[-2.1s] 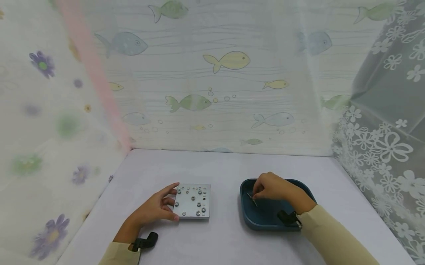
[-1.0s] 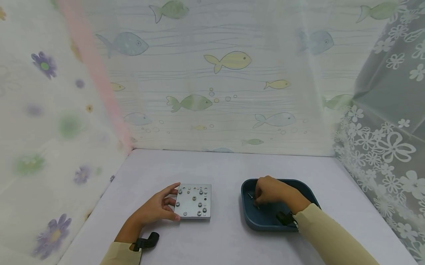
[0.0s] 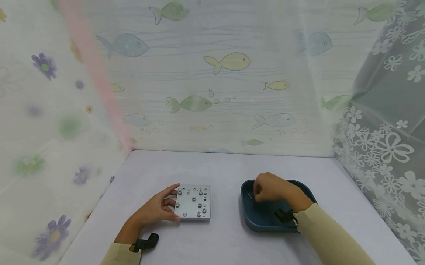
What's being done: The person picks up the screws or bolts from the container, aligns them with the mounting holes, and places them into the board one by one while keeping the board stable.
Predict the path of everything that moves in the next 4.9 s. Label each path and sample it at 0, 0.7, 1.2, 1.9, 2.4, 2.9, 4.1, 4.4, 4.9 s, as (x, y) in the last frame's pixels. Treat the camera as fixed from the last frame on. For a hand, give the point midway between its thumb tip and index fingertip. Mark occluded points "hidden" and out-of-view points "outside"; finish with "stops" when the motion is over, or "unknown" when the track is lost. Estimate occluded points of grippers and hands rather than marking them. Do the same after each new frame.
small silver screw: (255, 200) hidden hidden (205, 199) stops
right hand: (254, 198) (240, 187) (219, 189) (203, 195) (202, 197) (203, 200) (211, 194) (223, 191) (245, 192)

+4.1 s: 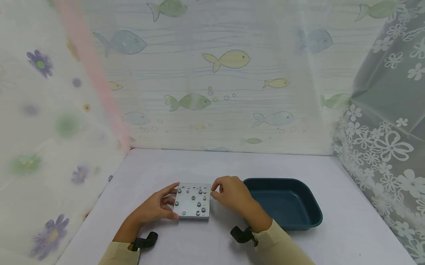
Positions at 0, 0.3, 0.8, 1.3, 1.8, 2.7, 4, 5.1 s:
small silver screw: (249, 195) (249, 195) (249, 195) (249, 195) (250, 195) hidden (229, 181) (206, 186)
right hand: (210, 192) (222, 189) (244, 191) (249, 198) (252, 197) (252, 194) (228, 181) (206, 188)

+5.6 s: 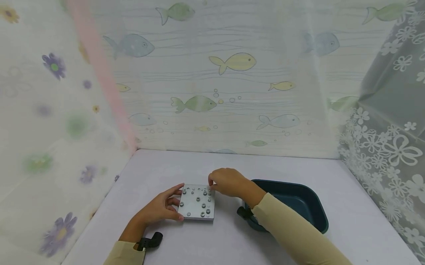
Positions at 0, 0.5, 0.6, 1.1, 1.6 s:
right hand: (209, 189) (208, 191) (208, 191) (212, 186) (254, 199)

